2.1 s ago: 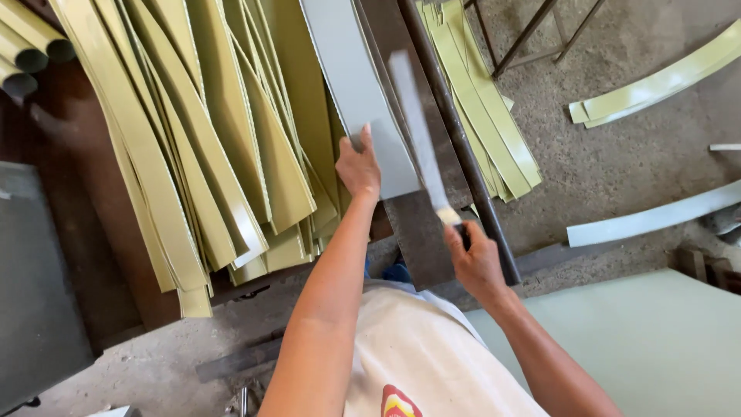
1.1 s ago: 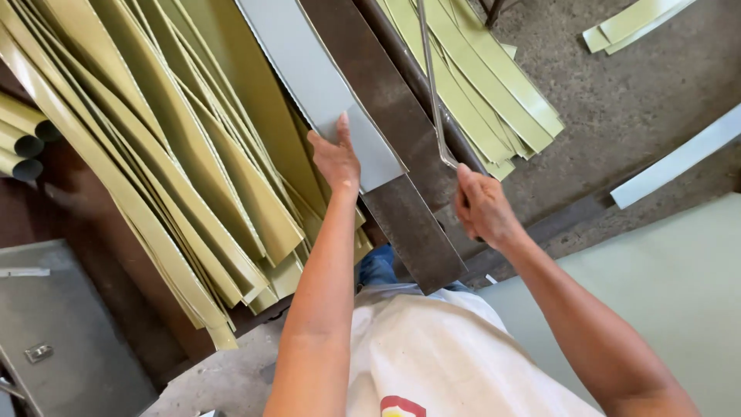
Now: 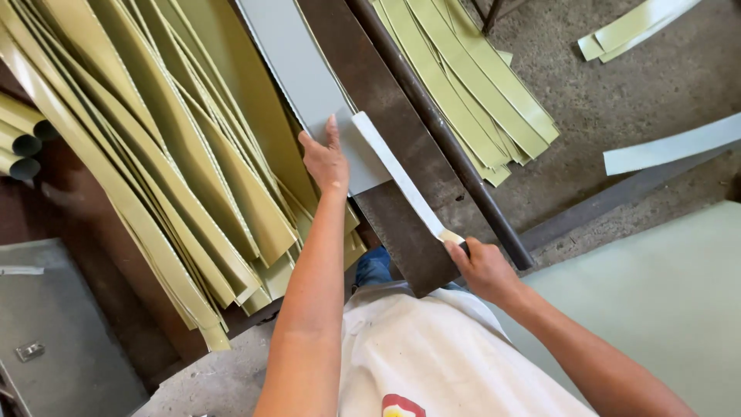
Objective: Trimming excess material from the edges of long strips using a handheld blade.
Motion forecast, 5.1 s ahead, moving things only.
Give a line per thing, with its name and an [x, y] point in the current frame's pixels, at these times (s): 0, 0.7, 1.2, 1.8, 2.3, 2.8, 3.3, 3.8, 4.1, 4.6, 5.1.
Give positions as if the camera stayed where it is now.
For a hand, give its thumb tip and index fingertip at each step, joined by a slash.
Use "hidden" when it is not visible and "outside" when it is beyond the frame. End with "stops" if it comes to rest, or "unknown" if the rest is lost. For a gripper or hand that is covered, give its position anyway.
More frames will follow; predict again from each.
long curved gray metal strip: [308, 81] [304, 85] [311, 87] [312, 90] [307, 88] [292, 86] [303, 78] [305, 81] [298, 83] [303, 82] [317, 110]
long flat blade with black handle: [410, 191] [408, 187] [397, 176] [433, 140] [410, 180] [368, 136] [356, 98] [367, 77] [360, 93] [374, 127] [373, 70]
left hand: [333, 116]/[313, 129] [329, 118]/[312, 130] [326, 123]/[318, 137] [327, 123]/[322, 139] [328, 123]/[322, 137] [334, 134]/[287, 113] [351, 142]/[303, 94] [352, 143]/[304, 95] [352, 143]/[302, 95] [357, 148]/[308, 99] [344, 145]/[291, 82]
right hand: [450, 245]/[467, 257] [447, 246]/[465, 258] [433, 240]/[455, 250] [436, 252]/[460, 261] [433, 246]/[454, 260] [401, 215]/[424, 224] [387, 163]/[407, 172] [385, 174]/[411, 181] [384, 180]/[413, 189] [399, 187]/[424, 197] [388, 154]/[404, 171]

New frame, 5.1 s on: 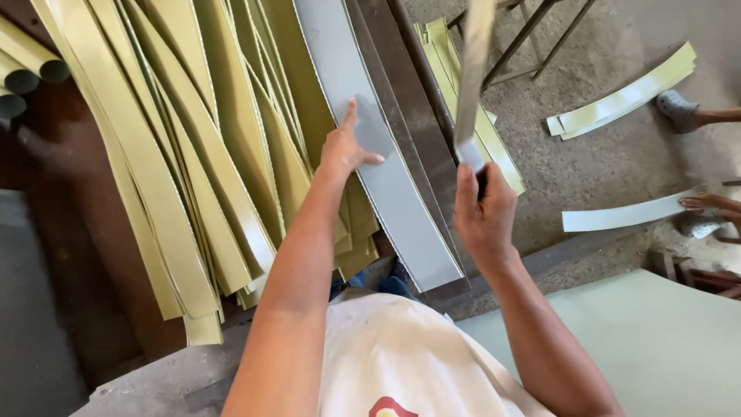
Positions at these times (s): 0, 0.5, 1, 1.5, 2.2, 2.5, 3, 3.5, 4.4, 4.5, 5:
long curved gray metal strip: [364, 127] [366, 133] [365, 131] [368, 134] [387, 158] [390, 156] [395, 164] [392, 172] [392, 171] [390, 170] [395, 166]
long flat blade with black handle: [469, 98] [441, 104] [406, 157] [433, 136] [483, 97] [418, 128] [453, 108] [433, 149] [414, 124] [430, 101] [419, 92]
left hand: [380, 164]/[347, 97] [383, 169]/[351, 102] [383, 168]/[353, 101] [381, 166]/[350, 100] [379, 150]/[344, 75] [379, 156]/[346, 82] [381, 156]/[346, 80] [382, 157]/[343, 84] [376, 134]/[339, 59] [376, 136]/[340, 58] [372, 129]/[335, 54]
right hand: [463, 169]/[466, 189] [431, 170]/[440, 184] [425, 206]/[442, 220] [437, 208]/[453, 223] [467, 162]/[476, 185] [435, 183]/[453, 197] [448, 185]/[463, 202] [443, 209]/[456, 224] [430, 184]/[448, 195] [434, 172]/[451, 187] [430, 154]/[442, 173]

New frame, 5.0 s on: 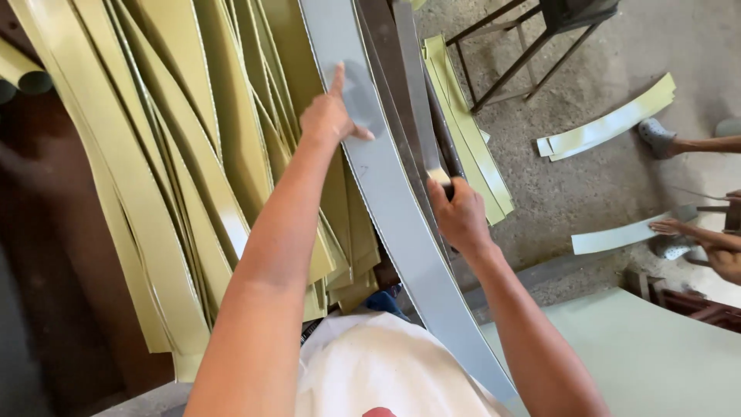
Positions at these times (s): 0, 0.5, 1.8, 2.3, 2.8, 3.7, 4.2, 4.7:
long curved gray metal strip: [390, 185] [387, 183] [386, 188] [387, 186] [389, 195] [376, 299] [408, 182] [387, 146]
long flat blade with black handle: [423, 116] [391, 108] [389, 60] [414, 83] [426, 160] [519, 183] [488, 221] [460, 280]
left hand: [369, 145]/[336, 64] [367, 142]/[335, 58] [368, 143]/[333, 59] [367, 141]/[334, 58] [366, 135]/[333, 52] [350, 282]/[320, 275] [387, 226]/[365, 242] [386, 168]/[361, 155]
right hand: [429, 181]/[440, 200] [406, 164]/[421, 177] [394, 103]/[411, 125] [411, 147]/[423, 165] [435, 206]/[446, 221] [518, 249]/[533, 259] [500, 287]/[506, 282] [478, 341]/[491, 344]

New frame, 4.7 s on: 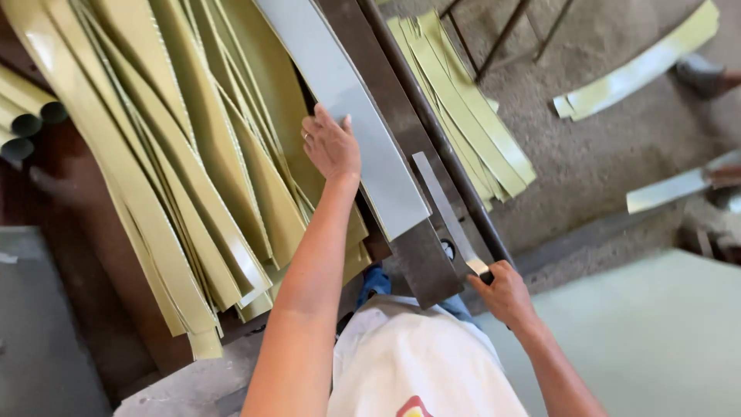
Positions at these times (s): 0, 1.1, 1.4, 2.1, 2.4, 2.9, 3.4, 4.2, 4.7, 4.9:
long curved gray metal strip: [344, 98] [348, 115] [345, 121] [348, 124] [345, 120] [348, 114] stops
long flat blade with black handle: [450, 222] [465, 276] [476, 215] [474, 238] [493, 180] [509, 180] [468, 196] [414, 185] [499, 129] [415, 199]
left hand: [346, 120]/[323, 112] [386, 165]/[374, 137] [385, 165]/[374, 139] [387, 165]/[375, 137] [387, 164]/[376, 137] [385, 157]/[372, 132] [384, 157]/[371, 132] [381, 161]/[370, 133] [369, 133]/[356, 110] [369, 135]/[357, 110]
right hand: [471, 279]/[488, 281] [485, 303]/[496, 328] [485, 259]/[489, 287] [484, 265]/[486, 286] [490, 235]/[486, 266] [513, 220]/[503, 233] [470, 213]/[468, 236] [427, 220]/[441, 241] [494, 183]/[495, 215] [443, 232]/[451, 251]

